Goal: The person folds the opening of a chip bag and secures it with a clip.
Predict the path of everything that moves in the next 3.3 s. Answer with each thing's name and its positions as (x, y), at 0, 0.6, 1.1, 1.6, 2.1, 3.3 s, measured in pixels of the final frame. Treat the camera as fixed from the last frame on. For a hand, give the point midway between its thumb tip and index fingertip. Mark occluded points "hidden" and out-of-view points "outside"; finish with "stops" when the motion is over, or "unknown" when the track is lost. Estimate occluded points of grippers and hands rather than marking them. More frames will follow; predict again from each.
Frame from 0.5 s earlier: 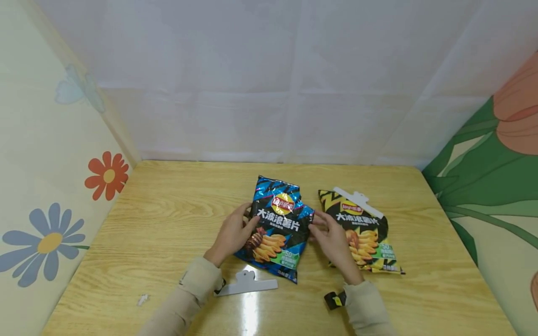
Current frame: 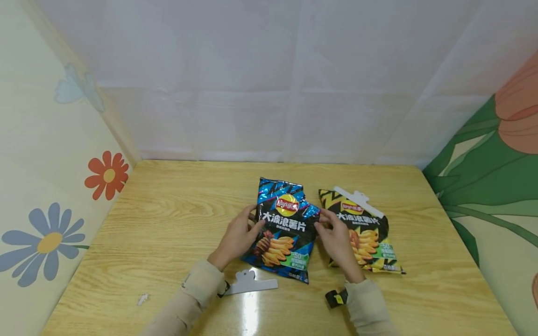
left hand: (270, 213) (271, 214) (270, 203) (269, 193) (268, 185) (279, 181)

